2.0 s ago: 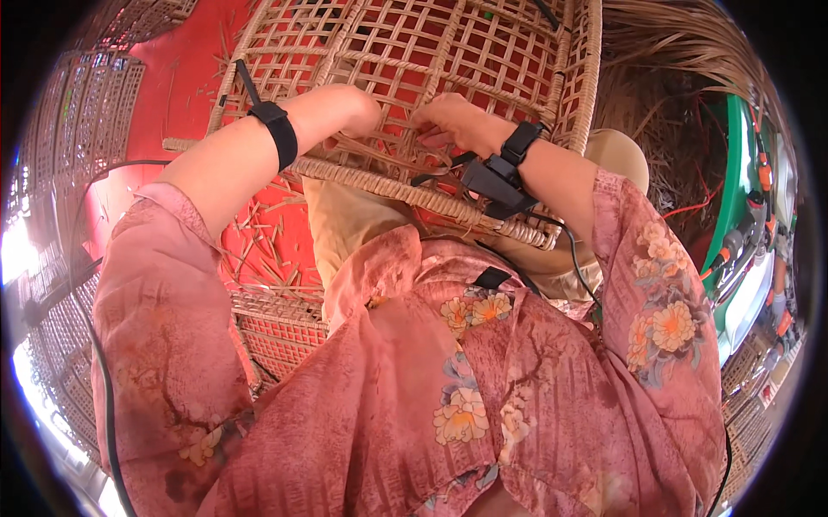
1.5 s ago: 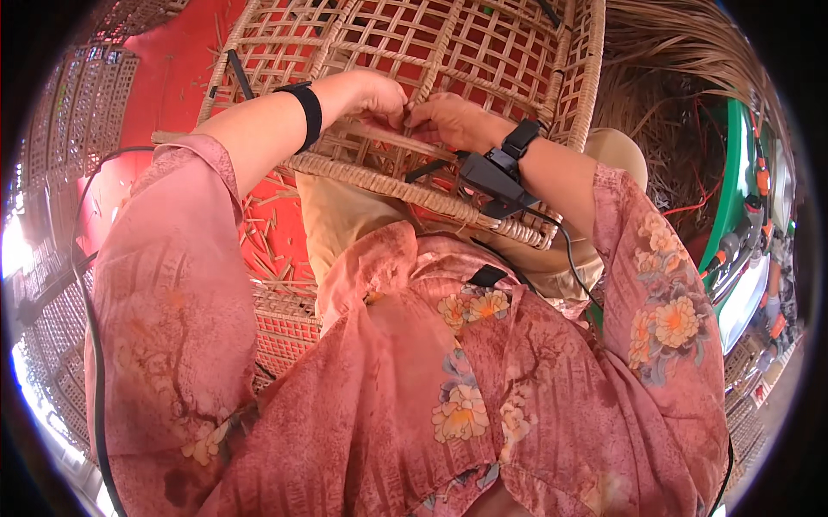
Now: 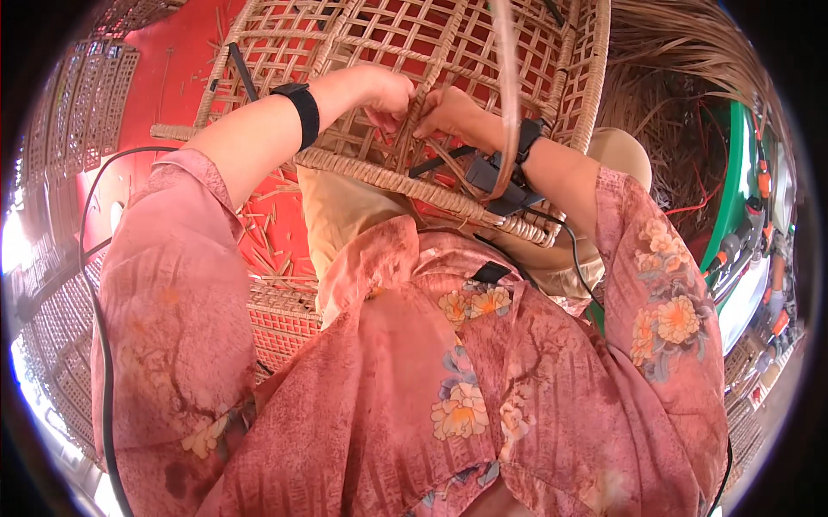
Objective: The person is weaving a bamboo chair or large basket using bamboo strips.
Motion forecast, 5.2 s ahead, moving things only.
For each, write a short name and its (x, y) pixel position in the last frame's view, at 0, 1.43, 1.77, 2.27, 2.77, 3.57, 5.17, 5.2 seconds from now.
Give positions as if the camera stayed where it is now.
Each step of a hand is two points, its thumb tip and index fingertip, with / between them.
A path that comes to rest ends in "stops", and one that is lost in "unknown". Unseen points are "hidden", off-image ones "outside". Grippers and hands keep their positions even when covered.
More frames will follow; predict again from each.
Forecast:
long thin bamboo strip: (508, 153) (436, 161) (397, 154) (409, 149) (409, 133) (408, 135) (421, 148) (422, 148)
left hand: (399, 119)/(407, 122) (425, 169)/(403, 165) (437, 130)/(404, 150) (395, 131)/(395, 132) (398, 133)/(404, 136) (397, 139)/(397, 144) (412, 132)/(412, 134) (413, 132)/(413, 134)
right hand: (421, 132)/(417, 123) (410, 126)/(408, 131) (410, 142)/(407, 138) (409, 145)/(417, 138) (398, 135)/(401, 139) (405, 133)/(401, 141) (406, 146)/(408, 137) (407, 146)/(408, 138)

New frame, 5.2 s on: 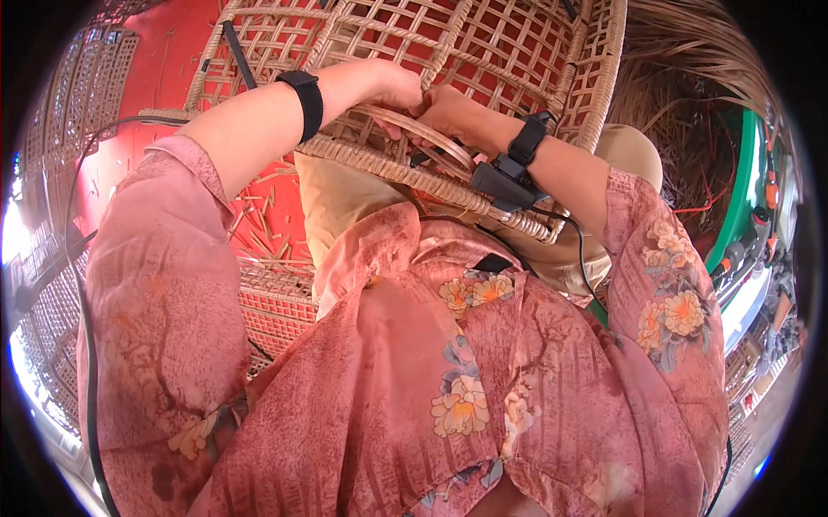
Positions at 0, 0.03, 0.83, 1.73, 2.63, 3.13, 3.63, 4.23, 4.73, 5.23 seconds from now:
long thin bamboo strip: (427, 134) (428, 134) (431, 137) (444, 154) (513, 173) (444, 162) (503, 137) (480, 152) (449, 165) (448, 164)
left hand: (418, 117)/(418, 119) (419, 117)/(419, 120) (411, 115)/(411, 117) (414, 160)/(395, 157) (419, 105)/(412, 110) (433, 97)/(432, 101) (432, 91)/(427, 97) (401, 137)/(397, 133) (411, 162)/(397, 150) (407, 111)/(397, 117)
right hand: (412, 132)/(414, 123) (412, 132)/(414, 123) (412, 131)/(411, 133) (405, 126)/(400, 130) (414, 148)/(418, 137) (419, 149)/(432, 138) (414, 139)/(409, 135) (411, 121)/(397, 125) (402, 131)/(405, 138) (418, 145)/(417, 132)

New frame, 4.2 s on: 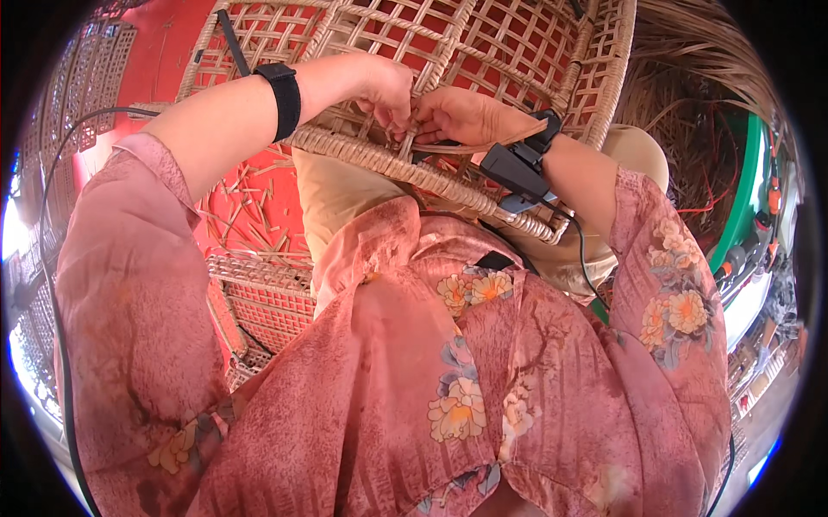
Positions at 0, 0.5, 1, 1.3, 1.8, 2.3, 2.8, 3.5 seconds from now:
long thin bamboo strip: (481, 147) (450, 160) (449, 159) (449, 150) (491, 160) (480, 160) (467, 167) (371, 119)
left hand: (401, 131)/(397, 127) (411, 157)/(397, 145) (407, 105)/(397, 110) (421, 108)/(416, 110) (426, 109)/(423, 110) (400, 122)/(400, 119) (397, 156)/(391, 146) (437, 151)/(404, 150)
right hand: (411, 115)/(397, 119) (402, 125)/(404, 132) (417, 140)/(417, 126) (420, 138)/(423, 124) (421, 133)/(417, 131) (422, 137)/(418, 137) (430, 145)/(426, 144) (411, 131)/(403, 136)

